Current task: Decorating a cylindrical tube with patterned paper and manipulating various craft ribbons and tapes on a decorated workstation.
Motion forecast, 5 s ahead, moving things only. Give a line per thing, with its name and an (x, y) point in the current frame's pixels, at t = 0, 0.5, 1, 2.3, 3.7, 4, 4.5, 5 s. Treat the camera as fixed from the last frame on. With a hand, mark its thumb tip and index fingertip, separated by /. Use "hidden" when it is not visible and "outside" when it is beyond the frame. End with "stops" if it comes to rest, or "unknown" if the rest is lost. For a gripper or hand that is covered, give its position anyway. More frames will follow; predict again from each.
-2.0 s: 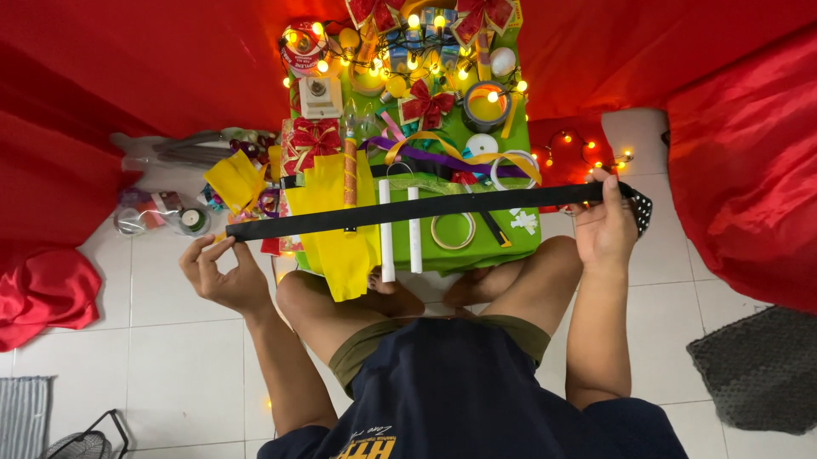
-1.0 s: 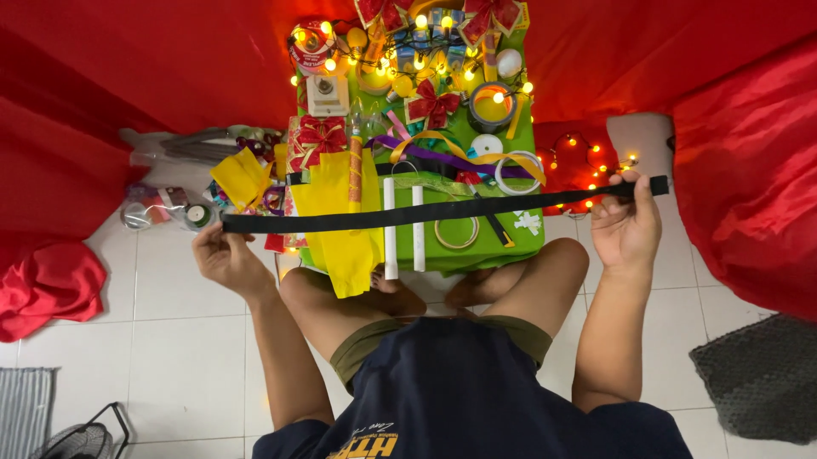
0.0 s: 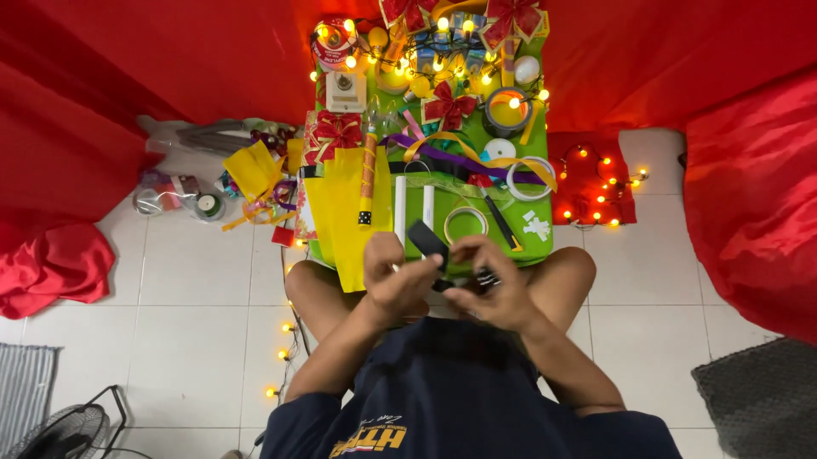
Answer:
black polka-dot ribbon: (440, 255) (467, 260) (451, 258) (394, 238) (420, 251) (407, 264) (386, 245) (388, 246)
left hand: (429, 253)/(441, 256) (425, 244)/(433, 246) (421, 244)/(420, 229) (277, 205)/(259, 199) (341, 219)/(371, 201) (295, 222)/(328, 226) (238, 193)/(260, 190) (246, 191)/(265, 190)
right hand: (451, 289)/(483, 281) (467, 273)/(480, 263) (471, 276)/(472, 277) (503, 274)/(498, 272) (467, 272)/(452, 248) (461, 286)/(460, 241) (484, 275)/(471, 254) (488, 278)/(474, 258)

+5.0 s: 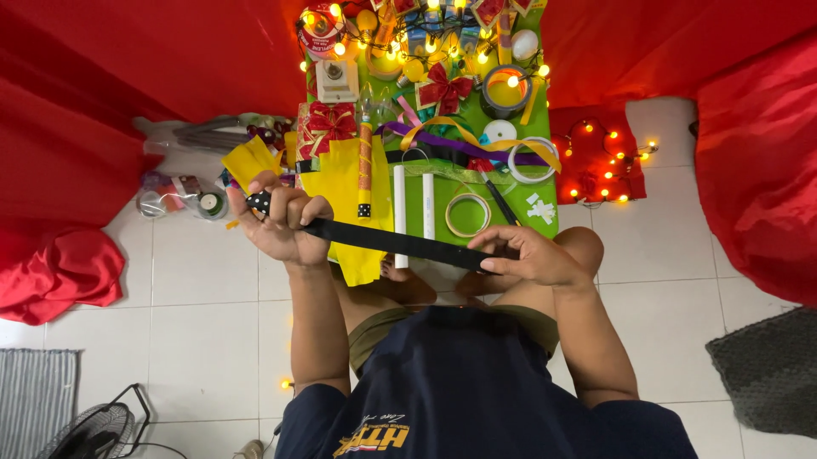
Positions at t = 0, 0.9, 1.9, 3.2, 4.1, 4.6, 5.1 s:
black polka-dot ribbon: (380, 240) (404, 244) (597, 157) (474, 207) (421, 213) (411, 225) (419, 226)
black and yellow utility knife: (500, 203) (500, 203) (500, 203) (500, 203) (500, 203) (502, 198) (520, 231)
left hand: (231, 192)/(249, 190) (290, 177)/(318, 182) (316, 202)/(316, 197) (468, 216)/(467, 210) (415, 213)/(403, 198) (405, 225)/(392, 211) (416, 228)/(411, 213)
right hand: (485, 266)/(470, 246) (482, 274)/(478, 274) (640, 153)/(643, 142) (489, 205)/(480, 197) (502, 206)/(501, 197) (508, 216)/(514, 198) (529, 247)/(521, 229)

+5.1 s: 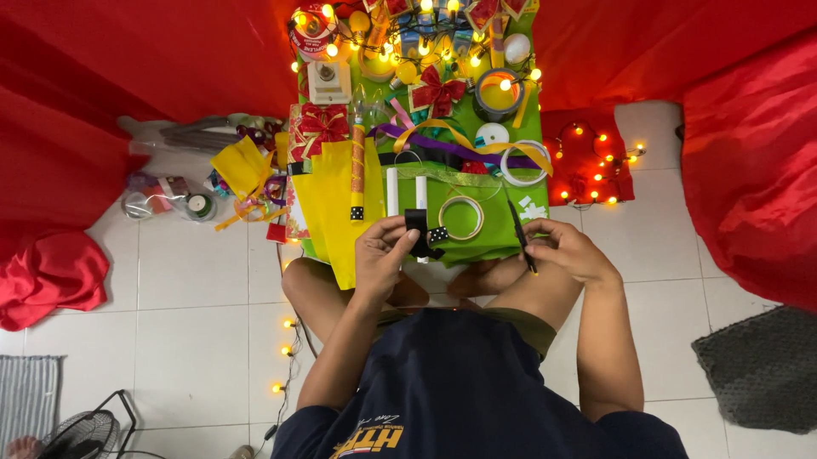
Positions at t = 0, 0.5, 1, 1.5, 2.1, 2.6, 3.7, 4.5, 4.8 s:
black polka-dot ribbon: (420, 232) (459, 246) (457, 248) (458, 251) (437, 233) (446, 237) stops
black and yellow utility knife: (521, 237) (507, 221) (512, 209) (515, 210) (513, 233) (518, 237) (491, 238) (503, 237) (498, 234)
left hand: (417, 234)/(411, 219) (453, 258)/(452, 240) (457, 260)/(455, 245) (463, 245)/(459, 238) (438, 223)/(435, 213) (453, 228)/(448, 218) (450, 231)/(445, 228) (453, 230)/(450, 227) (443, 226)/(441, 222)
right hand: (529, 253)/(521, 235) (470, 252)/(472, 220) (461, 237)/(471, 219) (460, 234)/(471, 220) (510, 240)/(504, 227) (511, 244)/(505, 233) (477, 244)/(477, 233) (480, 239)/(482, 230) (478, 236)/(480, 227)

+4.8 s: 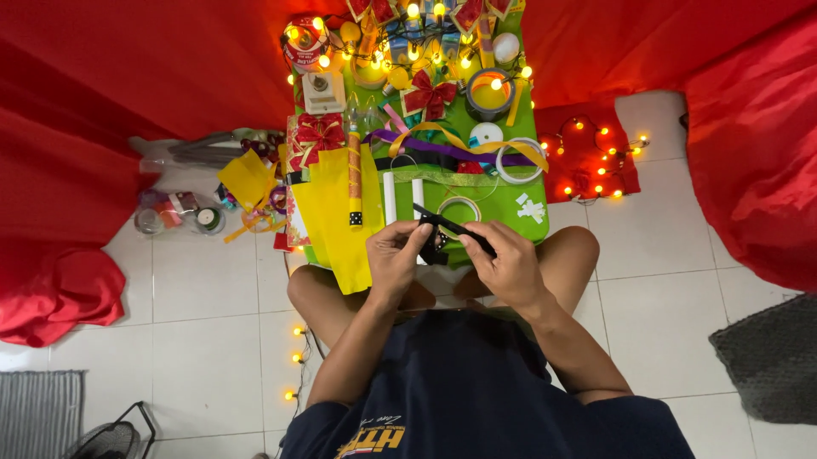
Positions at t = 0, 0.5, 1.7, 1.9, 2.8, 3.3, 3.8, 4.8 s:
black polka-dot ribbon: (431, 242) (426, 240) (427, 241) (430, 240) (439, 245) (425, 249) (420, 239) (369, 232)
black and yellow utility knife: (460, 231) (453, 232) (484, 204) (482, 213) stops
left hand: (429, 227)/(427, 223) (427, 228)/(426, 226) (426, 236)/(426, 221) (426, 235)/(427, 220) (441, 251)/(434, 236) (420, 241)/(419, 231) (408, 229)/(405, 225) (333, 205)/(334, 202)
right hand: (461, 235)/(463, 226) (462, 237)/(464, 229) (491, 215)/(497, 203) (472, 228)/(472, 214) (445, 255)/(453, 248) (436, 271)/(439, 245) (445, 258)/(435, 247) (542, 187)/(540, 187)

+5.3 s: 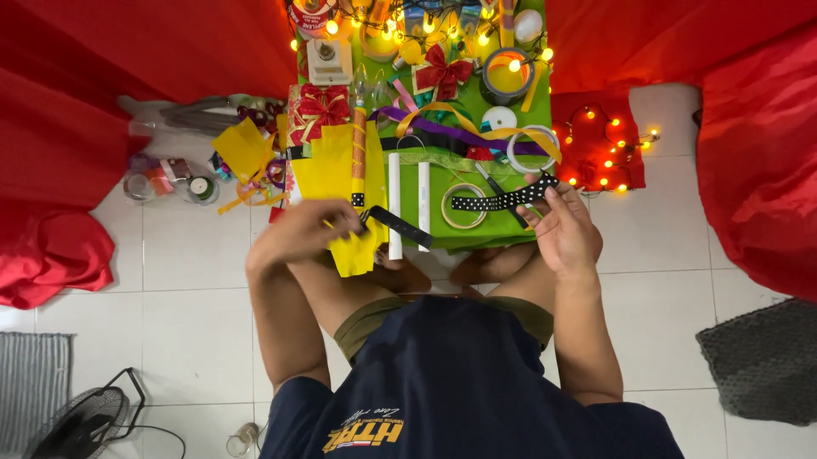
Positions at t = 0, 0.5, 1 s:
black polka-dot ribbon: (389, 222) (196, 122) (346, 185)
black polka-dot ribbon piece: (508, 199) (502, 200) (446, 150)
left hand: (341, 224)/(353, 217) (219, 144)/(217, 140) (327, 174)/(329, 172)
right hand: (553, 191)/(552, 189) (538, 194)/(537, 190) (451, 160)/(460, 142)

